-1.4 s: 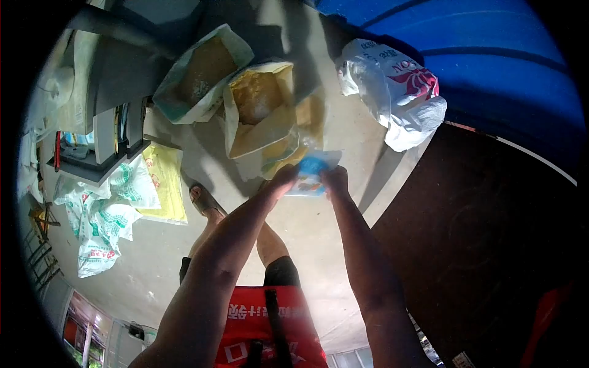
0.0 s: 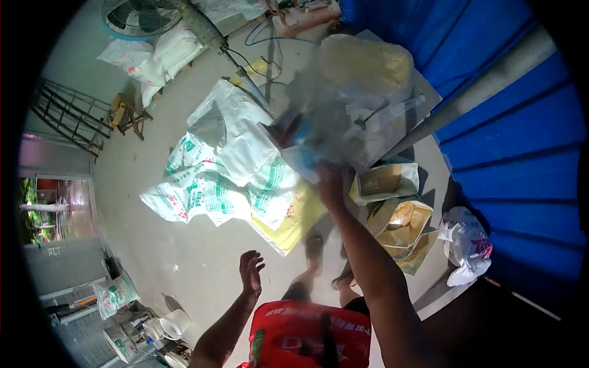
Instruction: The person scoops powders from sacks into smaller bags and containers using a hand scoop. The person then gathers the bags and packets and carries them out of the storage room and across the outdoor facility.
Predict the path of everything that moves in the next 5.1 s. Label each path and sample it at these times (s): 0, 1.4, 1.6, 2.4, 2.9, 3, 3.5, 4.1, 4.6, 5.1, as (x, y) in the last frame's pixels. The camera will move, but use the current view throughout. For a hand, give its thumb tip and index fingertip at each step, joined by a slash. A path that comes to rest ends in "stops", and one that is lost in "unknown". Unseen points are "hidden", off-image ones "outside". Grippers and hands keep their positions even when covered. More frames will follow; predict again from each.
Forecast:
clear plastic packet with blue print: (306, 147) (346, 195) (346, 195) hidden hidden hidden hidden hidden hidden hidden
left hand: (255, 260)/(255, 254) (360, 346)/(362, 344) outside outside outside outside outside outside (515, 354)/(515, 354) (521, 345)/(520, 345)
right hand: (321, 178)/(315, 164) outside outside outside outside outside outside outside outside (512, 365)/(512, 363)

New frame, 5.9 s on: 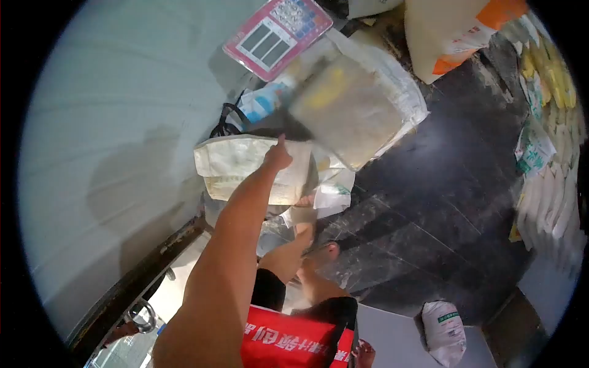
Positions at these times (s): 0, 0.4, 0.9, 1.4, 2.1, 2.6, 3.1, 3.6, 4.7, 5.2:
small cream bag with yellow-stained interior: (248, 168) (245, 177) (372, 279) hidden hidden hidden (578, 144) (561, 139) (500, 161) (491, 169)
left hand: (288, 156)/(282, 137) (272, 184)/(268, 183) outside unknown
right hand: (364, 344)/(362, 338) (384, 339)/(384, 333) (445, 306)/(484, 238) unknown

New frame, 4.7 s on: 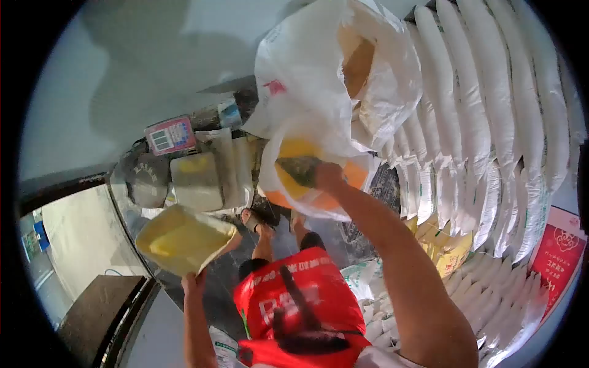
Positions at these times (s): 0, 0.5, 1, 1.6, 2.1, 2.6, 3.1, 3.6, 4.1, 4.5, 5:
small cream bag with yellow-stained interior: (184, 240) (198, 241) (206, 223) (208, 213) (212, 206) (207, 206) (210, 217) (210, 228) (197, 217) (187, 200) (188, 204)
dark green hand scoop: (301, 170) (295, 143) (304, 149) (314, 167) (310, 163) (306, 158) (300, 151) (322, 161) (266, 224) (196, 231) (191, 205)
left hand: (191, 268)/(191, 263) (208, 267)/(208, 263) (212, 251)/(211, 246) (212, 240)/(213, 237) (213, 231)/(212, 227) (210, 233)/(210, 229) (217, 247)/(216, 242) (214, 254)/(218, 250) (189, 246)/(198, 242) (179, 225)/(185, 222) (190, 224)/(192, 220)
right hand: (317, 177)/(322, 172) (301, 153)/(301, 142) (314, 162)/(317, 159) (318, 186)/(320, 183) (310, 187)/(312, 185) (307, 182)/(309, 183) (317, 166)/(320, 171) (352, 181)/(354, 186) (324, 252)/(325, 252) (233, 248)/(237, 252) (217, 209)/(223, 208)

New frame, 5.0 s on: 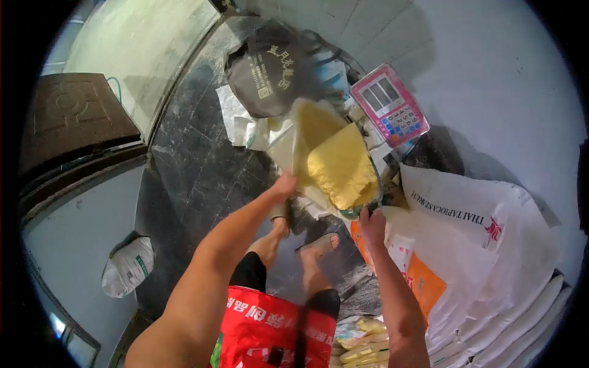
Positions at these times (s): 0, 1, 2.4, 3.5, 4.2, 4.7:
small cream bag with yellow-stained interior: (308, 143) (315, 152) (320, 128) stops
dark green hand scoop: (346, 171) (379, 179) (454, 276) hidden (434, 275) (465, 320)
white sack with orange band: (423, 271) (423, 271) (460, 307) (453, 282) (454, 303) (456, 310)
left hand: (302, 175)/(305, 170) (291, 183)/(289, 178) (472, 295)/(470, 289) (469, 274)/(472, 271) (462, 294)/(467, 282) (460, 312)/(460, 300)
right hand: (363, 210)/(366, 215) (362, 236)/(367, 235) (454, 286)/(460, 279) (416, 245)/(419, 241) (439, 289)/(437, 288) (457, 346)/(452, 347)

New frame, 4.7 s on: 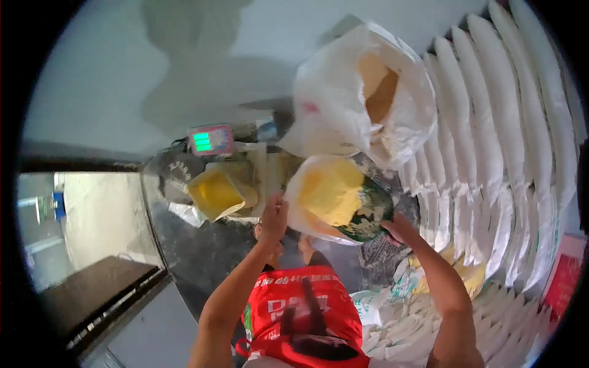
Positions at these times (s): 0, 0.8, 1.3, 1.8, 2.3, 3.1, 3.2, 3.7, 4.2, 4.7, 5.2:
dark green hand scoop: (350, 200) (226, 242) (198, 206) (196, 207) (200, 208) (332, 185) (330, 179) (328, 184) (318, 187) (359, 193) (311, 224)
white sack with orange band: (322, 202) (364, 198) (364, 198) (364, 198) (364, 198) (334, 193) (334, 195) (338, 209) (338, 204) (323, 200) (323, 200)
left hand: (284, 205)/(283, 198) (187, 290)/(188, 287) (186, 298)/(186, 296) (182, 287)/(183, 284) (189, 270)/(190, 268) (299, 194)/(293, 187) (300, 192)/(295, 186) (296, 194)/(294, 189) (291, 194)/(291, 188) (283, 202)/(280, 193) (207, 286)/(207, 282)
right hand: (384, 224)/(385, 229) (249, 269)/(252, 272) (203, 220)/(202, 222) (202, 222)/(199, 225) (211, 240)/(213, 241) (345, 198)/(348, 184) (340, 189)/(345, 183) (324, 189)/(331, 185) (334, 188)/(337, 187) (395, 216)/(397, 220) (353, 264)/(354, 268)

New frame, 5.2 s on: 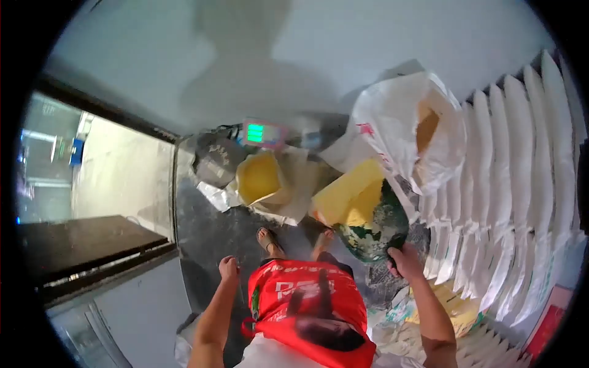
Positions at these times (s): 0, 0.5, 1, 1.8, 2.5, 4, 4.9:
dark green hand scoop: (364, 212) (261, 208) (255, 186) (259, 195) (258, 198) (388, 206) (233, 299)
left hand: (234, 259)/(234, 256) (196, 279)/(197, 276) (195, 281)/(195, 279) (196, 269)/(197, 267) (196, 271)/(196, 269) (209, 235)/(211, 232) (252, 356)/(254, 354)
right hand: (390, 250)/(391, 254) (274, 230)/(275, 234) (261, 204)/(263, 211) (266, 216)/(268, 219) (266, 218)/(267, 223) (386, 245)/(407, 231) (263, 315)/(267, 313)

